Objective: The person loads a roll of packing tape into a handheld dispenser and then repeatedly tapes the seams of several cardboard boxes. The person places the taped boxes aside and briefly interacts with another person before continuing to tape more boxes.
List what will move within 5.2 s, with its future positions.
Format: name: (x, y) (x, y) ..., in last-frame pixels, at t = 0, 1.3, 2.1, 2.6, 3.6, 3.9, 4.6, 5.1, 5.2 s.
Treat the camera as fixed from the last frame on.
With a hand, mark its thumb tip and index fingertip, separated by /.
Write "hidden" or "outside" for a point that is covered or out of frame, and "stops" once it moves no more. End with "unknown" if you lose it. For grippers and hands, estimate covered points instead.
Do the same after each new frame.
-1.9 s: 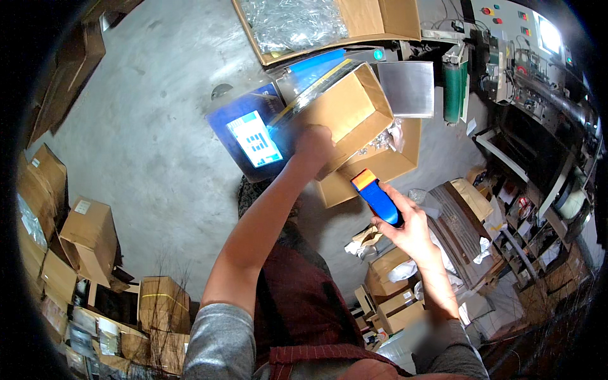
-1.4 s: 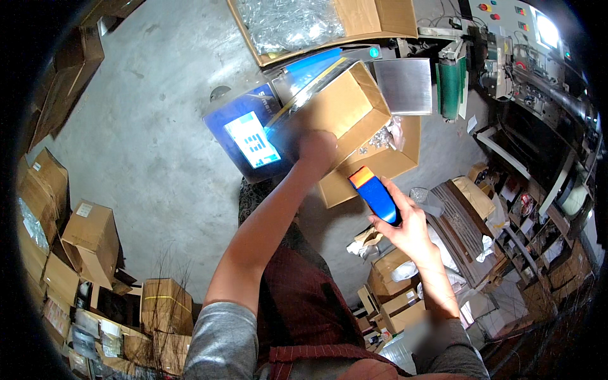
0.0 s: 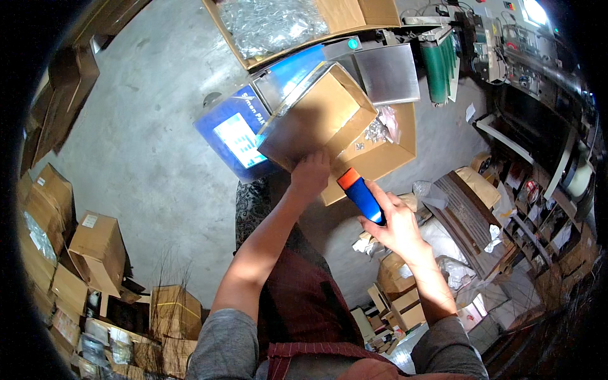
yellow and black cardboard box: (317, 116) (305, 208) (288, 180) (291, 185) (333, 109) stops
blue and orange tape dispenser: (361, 196) (382, 258) (354, 248) (332, 227) (380, 212) (376, 212) (378, 218) (366, 209) (361, 207)
left hand: (323, 168)/(323, 153) (283, 219)/(292, 212) (237, 204)/(253, 184) (253, 199)/(265, 192) (326, 153)/(323, 153) (348, 174)/(345, 184) (319, 137)/(312, 138) (310, 133)/(306, 130) (308, 132)/(304, 130)
right hand: (365, 221)/(372, 181) (391, 283)/(380, 258) (319, 238)/(335, 201) (317, 228)/(306, 188) (380, 233)/(396, 202) (379, 234)/(391, 202) (380, 243)/(393, 208) (363, 229)/(378, 200) (358, 226)/(372, 198)

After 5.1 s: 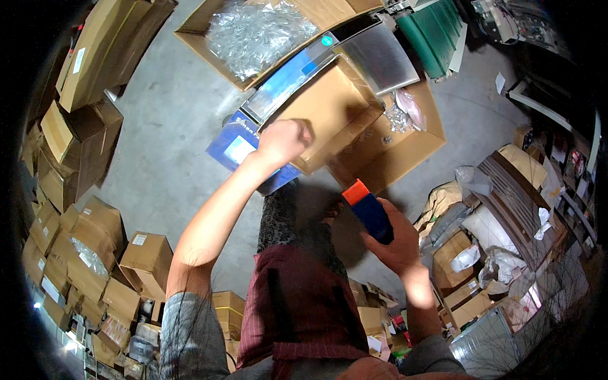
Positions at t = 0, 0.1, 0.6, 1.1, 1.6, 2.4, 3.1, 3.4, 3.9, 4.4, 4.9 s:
yellow and black cardboard box: (323, 114) (323, 114) (323, 114) (323, 114) (324, 112) (344, 208) (334, 371) (318, 356) (252, 368) outside outside
blue and orange tape dispenser: (369, 211) (364, 209) (358, 206) (354, 202) (353, 199) (389, 318) outside outside outside outside outside
left hand: (307, 141)/(304, 138) (306, 140)/(304, 139) (310, 147)/(305, 145) (322, 153)/(313, 149) (319, 152)/(313, 135) (335, 251)/(332, 229) (328, 372)/(326, 350) (298, 353)/(306, 341) (252, 366)/(268, 355) outside outside
right hand: (368, 232)/(381, 200) (363, 229)/(375, 198) (355, 227)/(371, 196) (349, 223)/(370, 190) (347, 222)/(376, 185) (390, 328)/(400, 313) outside outside outside outside outside

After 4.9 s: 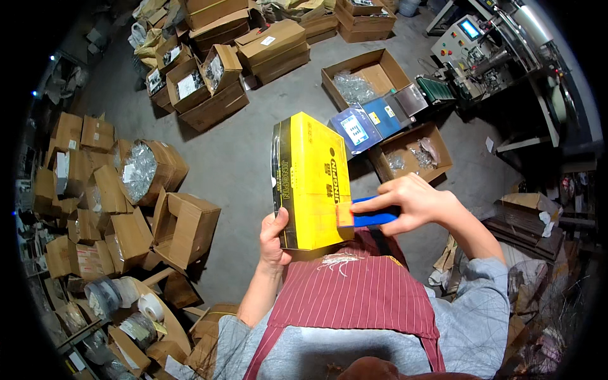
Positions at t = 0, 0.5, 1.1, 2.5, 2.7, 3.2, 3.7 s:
yellow and black cardboard box: (312, 182) (297, 209) (283, 215) (260, 126) (253, 129) (286, 131) (331, 172)
blue and orange tape dispenser: (369, 214) (382, 231) (379, 226) (390, 201) (373, 175) (343, 189) (396, 206)
left hand: (279, 208)/(301, 206) (237, 249)/(266, 227) (268, 237)/(292, 217) (207, 170)/(231, 147) (198, 170)/(221, 146) (298, 179)/(303, 152) (318, 220)/(335, 186)
right hand: (385, 229)/(363, 209) (412, 249)/(376, 230) (393, 239)/(368, 220) (355, 213)/(348, 159) (350, 205)/(351, 136) (354, 206)/(339, 149) (358, 213)/(365, 155)

